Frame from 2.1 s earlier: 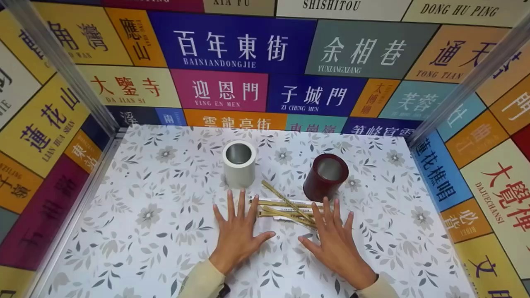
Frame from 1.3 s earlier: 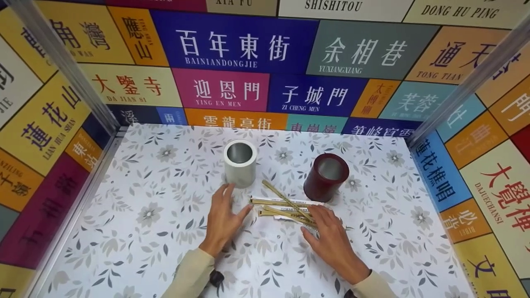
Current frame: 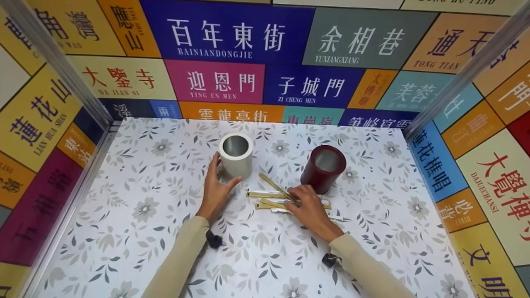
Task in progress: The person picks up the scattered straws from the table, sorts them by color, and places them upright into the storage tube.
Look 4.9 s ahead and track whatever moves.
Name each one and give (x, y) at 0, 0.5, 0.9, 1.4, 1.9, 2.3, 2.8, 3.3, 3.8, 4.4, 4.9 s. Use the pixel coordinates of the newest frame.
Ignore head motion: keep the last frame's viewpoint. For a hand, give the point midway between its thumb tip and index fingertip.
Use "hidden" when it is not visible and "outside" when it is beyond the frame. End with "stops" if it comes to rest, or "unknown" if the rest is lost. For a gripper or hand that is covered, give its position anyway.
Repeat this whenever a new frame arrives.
brown paper-wrapped straw: (287, 194) (286, 193) (283, 193) (287, 189) (289, 182) (282, 167) (278, 140) (268, 123) (254, 139) (250, 150) (250, 150)
right hand: (291, 193) (287, 189) (287, 190) (293, 188) (294, 180) (287, 166) (283, 137) (271, 122) (255, 140) (266, 159) (281, 180)

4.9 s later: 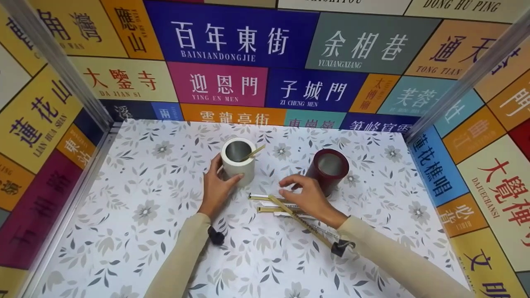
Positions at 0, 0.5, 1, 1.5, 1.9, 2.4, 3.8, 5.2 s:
brown paper-wrapped straw: (301, 221) (301, 221) (299, 219) (298, 217) (297, 212) (293, 197) (276, 130) (252, 153)
right hand: (284, 184) (295, 204) (300, 212) (299, 212) (300, 209) (296, 194) (279, 126) (273, 161)

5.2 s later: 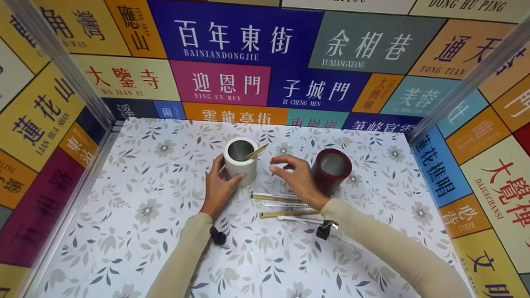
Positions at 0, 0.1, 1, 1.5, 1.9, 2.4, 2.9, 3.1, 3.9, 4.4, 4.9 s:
brown paper-wrapped straw: (297, 213) (297, 213) (297, 213) (296, 213) (297, 213) (295, 215) (296, 203) (298, 195) (286, 151) (279, 125) (264, 140)
right hand: (275, 160) (277, 167) (297, 201) (299, 207) (299, 209) (297, 212) (300, 202) (302, 194) (291, 148) (283, 121) (269, 136)

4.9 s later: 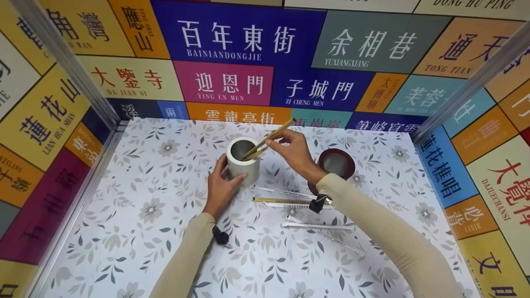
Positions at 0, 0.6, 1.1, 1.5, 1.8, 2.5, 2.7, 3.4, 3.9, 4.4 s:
brown paper-wrapped straw: (267, 140) (256, 150) stops
brown paper-wrapped straw: (293, 202) (293, 202) (293, 202) (293, 202) (291, 201) (290, 206) (290, 207) (292, 193) (291, 176) (288, 153)
right hand: (272, 136) (276, 156) (284, 188) (293, 197) (293, 198) (292, 204) (292, 204) (294, 190) (295, 174) (292, 150)

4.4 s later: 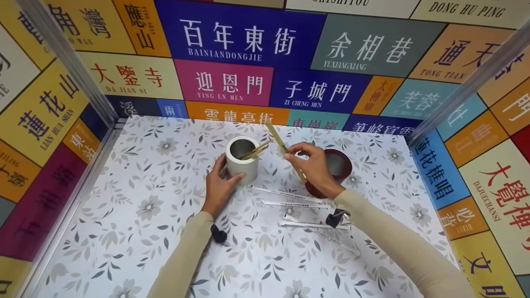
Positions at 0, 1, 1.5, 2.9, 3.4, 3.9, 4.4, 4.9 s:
brown paper-wrapped straw: (287, 152) (252, 117) (248, 128) (254, 149) stops
left hand: (242, 159) (242, 159) (242, 159) (239, 167) (246, 180) (273, 185) (292, 180) (306, 175)
right hand: (291, 150) (258, 118) (253, 128) (282, 154) (292, 188) (305, 208) (313, 219) (320, 224)

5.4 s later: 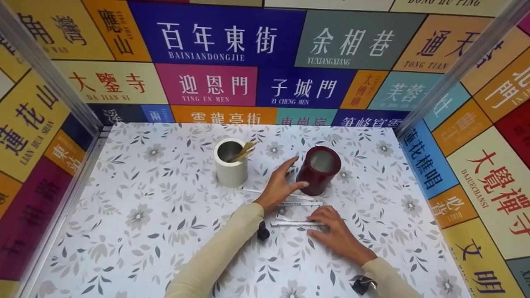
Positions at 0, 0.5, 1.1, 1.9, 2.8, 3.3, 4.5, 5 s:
white paper-wrapped straw: (307, 223) (307, 223) (316, 220) (334, 168) (327, 140) (339, 160) (318, 157) (318, 157)
right hand: (312, 221) (309, 221) (321, 219) (339, 167) (332, 143) (342, 162) (314, 220) (310, 223)

